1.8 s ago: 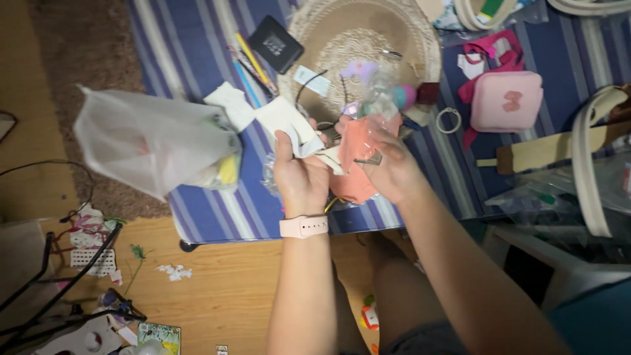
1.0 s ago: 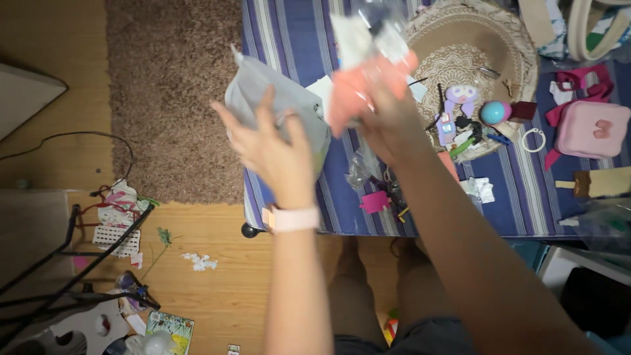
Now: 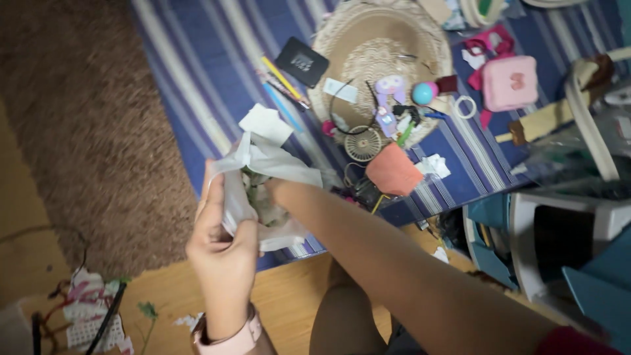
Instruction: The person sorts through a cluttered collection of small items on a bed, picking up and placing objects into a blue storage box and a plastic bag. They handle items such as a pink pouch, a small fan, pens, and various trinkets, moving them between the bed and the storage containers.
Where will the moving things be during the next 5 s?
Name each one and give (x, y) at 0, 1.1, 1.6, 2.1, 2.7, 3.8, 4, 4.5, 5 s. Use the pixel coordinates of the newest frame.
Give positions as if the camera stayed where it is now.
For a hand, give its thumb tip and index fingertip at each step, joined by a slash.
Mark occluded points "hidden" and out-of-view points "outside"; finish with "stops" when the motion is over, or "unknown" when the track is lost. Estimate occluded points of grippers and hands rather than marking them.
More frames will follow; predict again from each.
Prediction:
translucent white plastic bag: (264, 192) (262, 173) (259, 171) (259, 170) (268, 170) (240, 149) stops
black headband: (350, 104) (350, 104) (350, 104) (350, 104) (350, 104) (350, 104) (350, 104) (346, 105) (394, 151)
small white label card: (341, 91) (339, 86) (338, 110) (334, 75) (310, 62) hidden hidden hidden hidden
small pink scrap: (328, 128) (328, 128) (328, 128) (328, 128) (300, 86) hidden hidden hidden hidden
left hand: (245, 218)/(222, 172) (237, 198)/(209, 153) (237, 195)/(211, 153) (236, 197)/(209, 155) (246, 195)/(219, 151) (222, 224)/(213, 224) (295, 224)/(290, 219) (310, 232)/(286, 211) (323, 225)/(322, 215)
right hand: (268, 205)/(257, 186) (351, 106)/(349, 94) (339, 137)/(338, 120) (343, 103)/(345, 94) (309, 113)/(315, 102) (326, 154)/(321, 150) (337, 150)/(333, 132) (347, 137)/(348, 132) (386, 158)/(399, 151)

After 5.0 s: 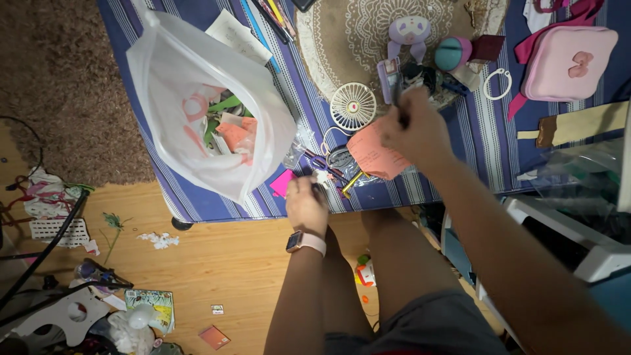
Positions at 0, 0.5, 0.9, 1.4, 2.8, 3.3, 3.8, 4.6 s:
black headband: (400, 106) (469, 136) (470, 118) (459, 139) (538, 96) (528, 99) (538, 93) (436, 116)
clear plastic wrapper with sticker: (423, 147) (423, 147) (423, 147) (423, 154) (523, 50) (510, 49) (481, 89) (434, 104)
small clear zip bag: (299, 145) (299, 145) (299, 145) (299, 145) (299, 145) (299, 145) (299, 145) (299, 128)
left hand: (315, 189)/(314, 178) (313, 177)/(314, 167) (313, 170)/(313, 154) (359, 187)/(365, 175) (407, 161)/(416, 152) (410, 132)/(412, 127) (340, 158)/(340, 155) (291, 128)/(278, 118)
right hand: (390, 114)/(408, 106) (427, 152)/(442, 141) (421, 143)/(443, 122) (415, 153)/(431, 140) (535, 95)/(543, 94) (531, 95)/(537, 94) (516, 107)/(540, 93) (345, 167)/(332, 136)

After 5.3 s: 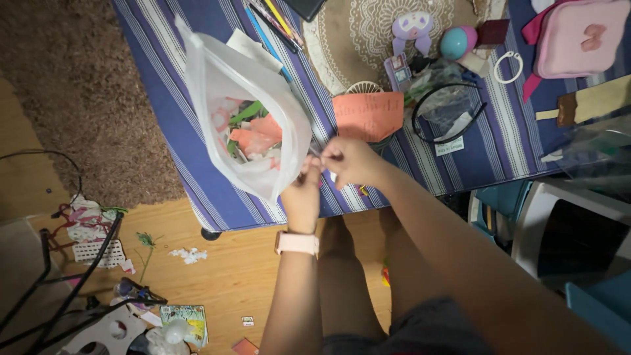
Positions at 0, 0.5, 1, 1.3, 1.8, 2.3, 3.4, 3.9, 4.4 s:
black headband: (447, 112) (447, 112) (447, 112) (447, 112) (447, 112) (439, 122) outside outside outside
small clear zip bag: (317, 158) (358, 165) (367, 150) (371, 154) (392, 182) (402, 174) outside outside (628, 241)
left hand: (317, 163)/(313, 159) (360, 164)/(353, 166) (371, 163)/(370, 151) (367, 156)/(370, 141) (398, 186)/(392, 184) (395, 176)/(386, 178) outside outside outside
right hand: (322, 163)/(324, 163) (366, 168)/(371, 168) (374, 157)/(380, 156) (381, 159)/(383, 157) (400, 186)/(406, 181) (419, 165)/(420, 145) outside outside outside

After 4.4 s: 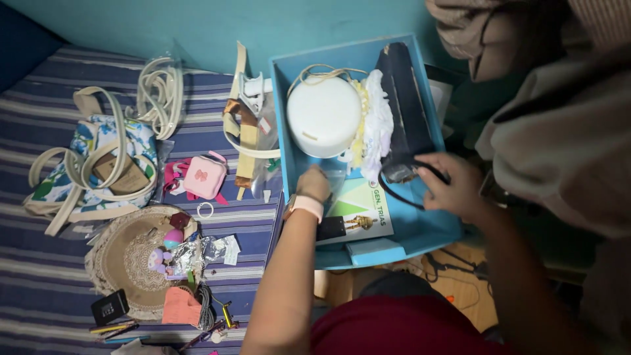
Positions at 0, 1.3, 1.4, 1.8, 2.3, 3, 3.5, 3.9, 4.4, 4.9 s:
black headband: (412, 184) (332, 209) stops
small clear zip bag: (333, 182) (312, 190) (310, 191) (296, 192) (212, 211) (157, 249) (138, 214) (139, 222) stops
pink and blue ball: (174, 239) (174, 239) (174, 239) (174, 239) (174, 239) (174, 239) (174, 239) (174, 239) (174, 239) (180, 214)
small silver metal clip: (177, 208) (177, 208) (177, 208) (177, 208) (177, 208) (177, 208) (177, 208) (170, 203) (173, 217) (219, 221)
left hand: (321, 176)/(320, 173) (302, 184)/(303, 185) (305, 186)/(305, 186) (292, 189)/(284, 177) (223, 222)/(233, 214) (187, 255)/(186, 254) (161, 230)/(149, 224) (176, 217)/(178, 207) (172, 211)/(172, 207) (193, 218)/(177, 206)
right hand: (421, 176)/(419, 165) (364, 204)/(357, 176) (361, 199)/(357, 179) (316, 180)/(316, 173) (241, 186)/(241, 188) (218, 234)/(218, 229) (231, 223)/(231, 224) (229, 226)/(228, 225) (216, 222)/(218, 218) (210, 233)/(212, 216)

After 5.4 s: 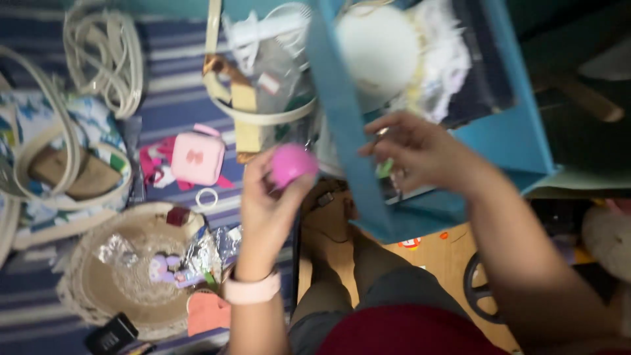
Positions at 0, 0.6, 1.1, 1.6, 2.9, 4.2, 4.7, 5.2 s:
pink and blue ball: (293, 166) (382, 146) (375, 141) stops
white plastic ring: (207, 198) (207, 198) (207, 198) (207, 198) (207, 198) (216, 197) (216, 210) (212, 228)
small beige card: hidden hidden hidden hidden hidden (220, 211) (232, 212) (230, 231)
left hand: (306, 180)/(279, 149) (441, 155)/(403, 116) (383, 135)/(375, 114) (435, 180)/(436, 171) (259, 254)/(247, 247) (253, 262)/(250, 255) (247, 250)/(244, 242) (228, 242)/(232, 236)
right hand: (376, 164)/(363, 135) (389, 186)/(382, 180) (439, 173)/(432, 167) (446, 172)/(439, 167) (288, 273)/(275, 259) (232, 216)/(221, 203) (242, 216)/(246, 206) (238, 233)/(238, 232)

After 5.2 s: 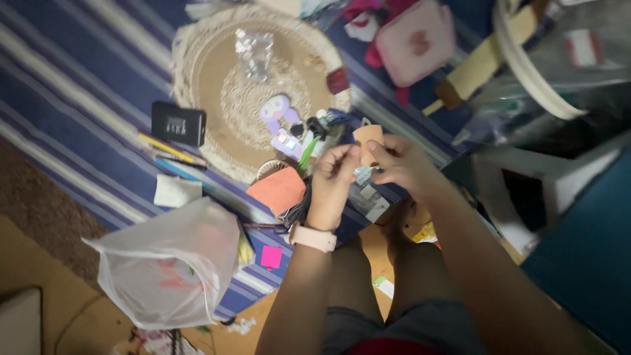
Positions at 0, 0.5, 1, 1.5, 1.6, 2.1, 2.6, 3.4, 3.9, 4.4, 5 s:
white plastic ring: (366, 125) (513, 213) outside hidden hidden hidden hidden hidden hidden hidden hidden
small beige card: (370, 144) (568, 167) hidden hidden hidden hidden hidden hidden hidden hidden hidden
blue clothespin: (336, 117) (336, 117) (336, 117) (336, 117) (336, 117) (336, 117) (351, 119) (403, 148) (398, 145) (422, 175) hidden
small metal keychain trinket: (331, 117) (331, 117) (331, 117) (331, 117) (331, 117) (331, 117) (331, 117) (342, 123) (317, 119) (367, 171) outside
left hand: (355, 153)/(355, 149) (568, 189)/(558, 179) outside outside outside (361, 186)/(356, 174) (334, 180)/(325, 166) (346, 133)/(350, 123) (306, 124)/(309, 106) (368, 163)/(374, 145) outside
right hand: (370, 152)/(364, 150) (572, 195)/(566, 170) outside/(612, 278) outside outside (386, 164)/(381, 150) (353, 129)/(359, 118) (402, 158)/(409, 145) (404, 151)/(405, 137) (423, 183)/(409, 167) (599, 265)/(596, 254)

